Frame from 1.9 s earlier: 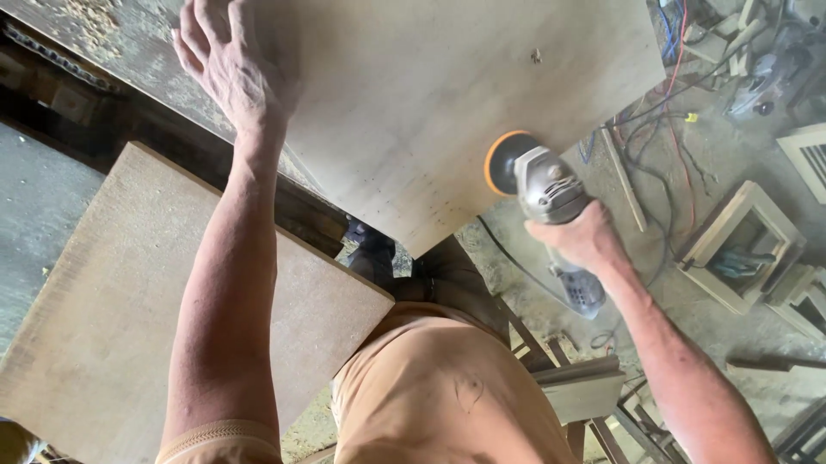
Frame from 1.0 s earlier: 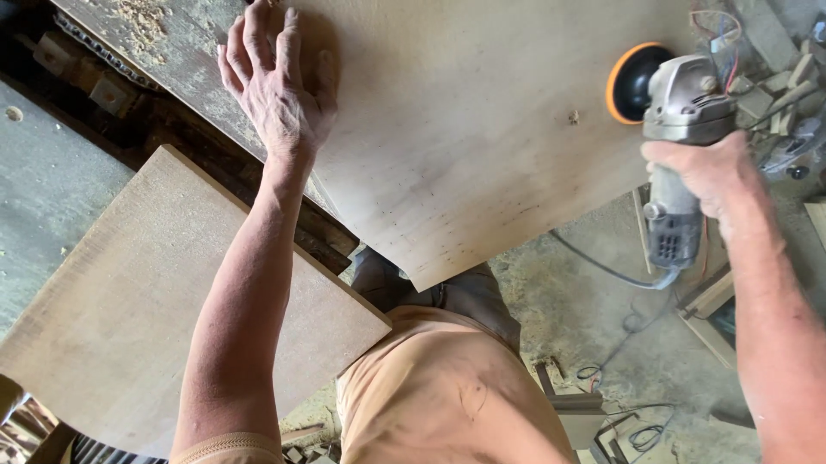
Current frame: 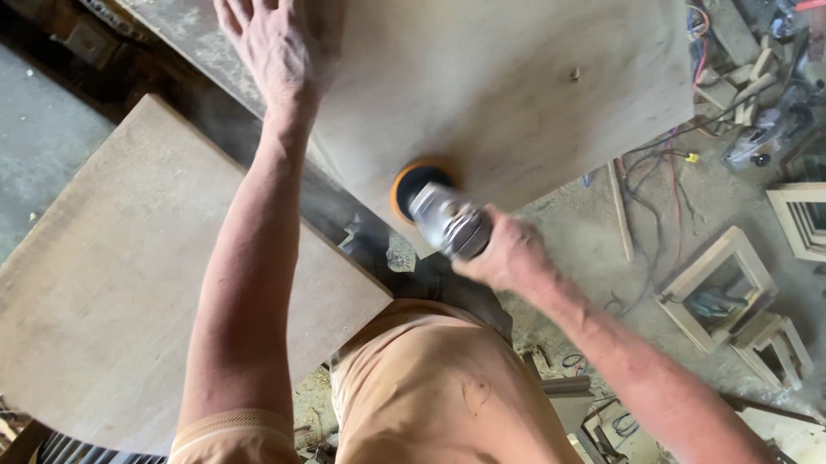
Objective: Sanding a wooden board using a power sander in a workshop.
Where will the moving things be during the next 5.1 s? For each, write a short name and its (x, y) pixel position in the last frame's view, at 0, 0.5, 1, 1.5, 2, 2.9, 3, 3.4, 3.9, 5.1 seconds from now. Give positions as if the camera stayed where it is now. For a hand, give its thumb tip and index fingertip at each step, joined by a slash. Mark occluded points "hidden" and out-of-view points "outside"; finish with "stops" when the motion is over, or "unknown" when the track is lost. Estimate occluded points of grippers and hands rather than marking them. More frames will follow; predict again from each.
power sander with orange disc: (445, 219) (625, 48) (600, 37) (415, 199) (507, 99) (599, 31) (552, 70) (414, 207) (566, 114) (539, 138)
pale wooden board with knot: (497, 84) (493, 52) (474, 54) (503, 65) (489, 15) (477, 51) (457, 56) (490, 64) (487, 31) (485, 46)
left hand: outside outside outside (310, 48)/outside (331, 12)/outside outside outside outside outside outside
right hand: (457, 260)/(477, 226) (598, 87)/(611, 77) (579, 82)/(596, 65) (425, 241)/(447, 202) (499, 147)/(528, 125) (576, 79)/(587, 72) (538, 117)/(556, 110) (420, 248)/(443, 210) (549, 154)/(568, 157) (521, 176)/(552, 164)

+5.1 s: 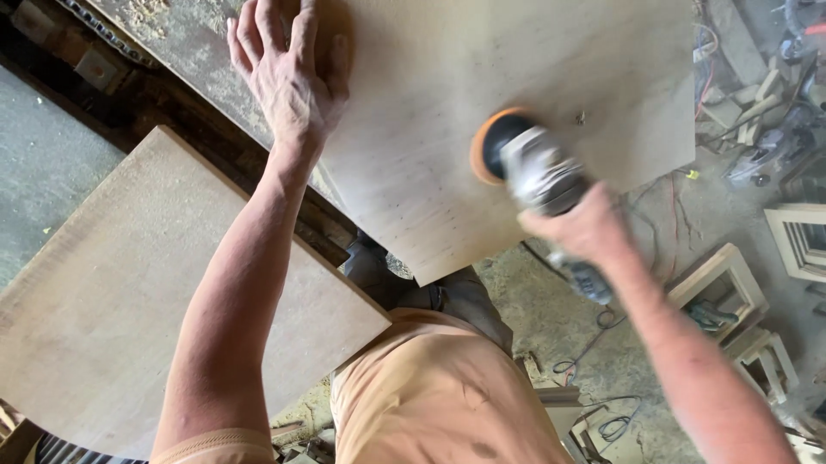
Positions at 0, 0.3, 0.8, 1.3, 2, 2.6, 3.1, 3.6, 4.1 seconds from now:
power sander with orange disc: (545, 180) (438, 247) (585, 189) (728, 118) (462, 265) (597, 229) (699, 169) (470, 269) (551, 251)
pale wooden board with knot: (497, 90) (512, 116) (497, 108) (510, 101) (504, 127) (501, 126) (505, 121) (507, 128) (508, 135)
left hand: (335, 35)/outside (337, 38)/outside (331, 70)/outside (341, 31)/outside (310, 43)/outside (337, 35)/outside (338, 36)/(313, 0) unknown
right hand: (524, 217)/(556, 205) (447, 288)/(462, 256) (557, 221)/(574, 225) (688, 139)/(697, 120) (468, 304)/(487, 268) (570, 262)/(582, 250) (661, 193)/(670, 184) (478, 306)/(495, 270) (533, 288)/(554, 278)

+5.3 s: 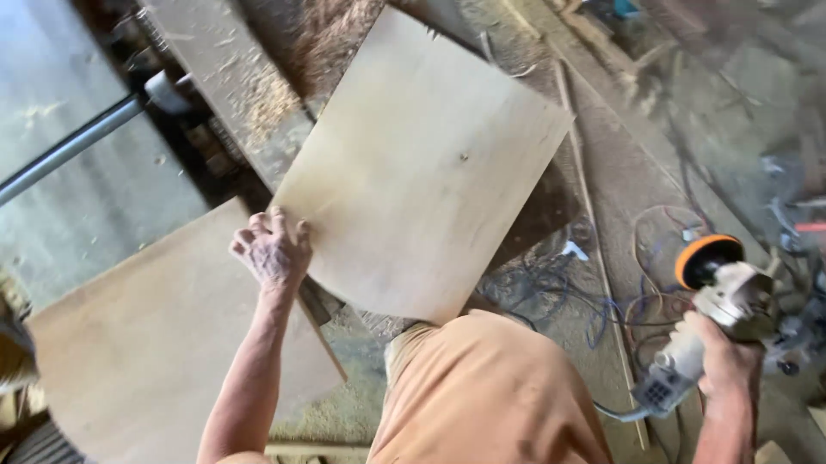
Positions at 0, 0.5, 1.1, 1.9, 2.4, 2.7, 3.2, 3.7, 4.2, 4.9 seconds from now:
power sander with orange disc: (716, 316) (585, 321) (425, 336) (474, 333) (444, 327) (448, 336) (514, 338) (504, 336) (453, 338) (475, 343)
pale wooden board with knot: (419, 168) (443, 207) (441, 232) (439, 243) (440, 244) (441, 245) (436, 244) (440, 248) (445, 253) (439, 248)
left hand: (305, 224)/(278, 209) (351, 283)/(336, 290) (360, 205)/(351, 187) (364, 214)/(352, 187) stops
right hand: (686, 312)/(689, 317) (561, 345)/(574, 343) (417, 367)/(435, 365) (450, 355)/(462, 351) (421, 358)/(441, 355) (429, 365)/(449, 358) (494, 353)/(507, 347) (484, 353)/(494, 349) (432, 361)/(449, 363) (455, 367)/(472, 362)

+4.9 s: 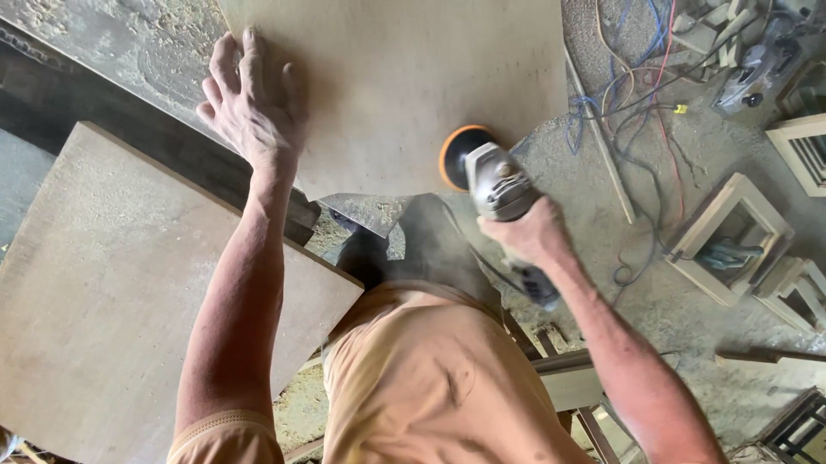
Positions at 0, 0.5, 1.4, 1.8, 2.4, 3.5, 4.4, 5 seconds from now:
power sander with orange disc: (499, 188) (575, 134) (371, 187) (369, 183) (525, 93) (376, 38) (364, 137) (405, 85)
pale wooden board with knot: (413, 84) (408, 88) (438, 63) (433, 59) (407, 57) outside outside outside
left hand: (288, 67)/(250, 29) (287, 63)/(251, 29) (254, 37)/(269, 67) (258, 43)/(269, 53) (266, 72)/(245, 28) (316, 201)/(299, 189) (365, 207)/(313, 210) (487, 226)/(487, 198)
right hand: (486, 225)/(501, 211) (553, 165)/(560, 157) (378, 232)/(398, 195) (370, 225)/(399, 198) (502, 127)/(514, 121) (379, 105)/(418, 69) (390, 163)/(396, 120) (410, 146)/(432, 110)

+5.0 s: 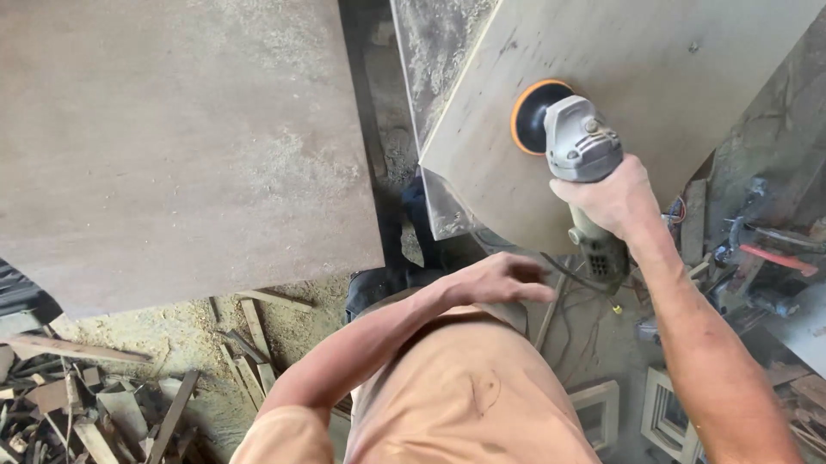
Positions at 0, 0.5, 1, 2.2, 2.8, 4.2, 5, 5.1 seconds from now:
power sander with orange disc: (581, 155) (473, 169) (559, 49) outside (477, 169) outside outside outside
left hand: (554, 298)/(549, 276) (557, 256)/(552, 231) (632, 151)/(615, 152) (735, 5)/(700, 15) (579, 247)/(572, 213) outside outside/(821, 99) outside/(812, 86)
right hand: (546, 196)/(574, 186) (472, 207)/(498, 184) (542, 93)/(569, 79) outside (487, 203)/(516, 177) outside (811, 18)/(821, 16) (799, 1)/(807, 1)

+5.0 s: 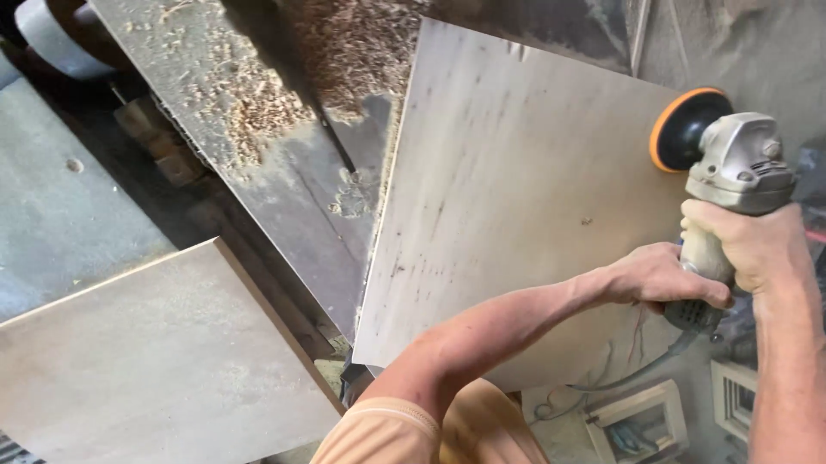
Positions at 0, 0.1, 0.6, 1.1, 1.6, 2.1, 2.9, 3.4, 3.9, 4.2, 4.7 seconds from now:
power sander with orange disc: (729, 180) (701, 172) (550, 104) (421, 247) (419, 359) (482, 271) (570, 271) (501, 401) (493, 403) (463, 406) (564, 404)
pale wooden board with knot: (523, 206) (523, 206) (523, 206) (523, 206) (523, 206) (529, 193) (496, 246) (505, 252) (508, 243) (514, 244) (498, 254)
left hand: (723, 300)/(699, 299) (703, 291)/(687, 288) (616, 234)/(622, 221) (556, 309)/(551, 280) (528, 409)/(530, 382) (383, 345)/(374, 337) (365, 305)/(358, 297) (361, 325)/(357, 321) (364, 303)/(359, 294) stops
right hand: (682, 207)/(694, 203) (661, 199)/(673, 192) (522, 160)/(558, 152) (432, 294)/(459, 255) (429, 410)/(451, 375) (486, 319)/(507, 282) (572, 316)/(586, 285) (516, 443)/(529, 397) (496, 442)/(513, 408) (469, 446)/(486, 409) (545, 431)/(562, 415)

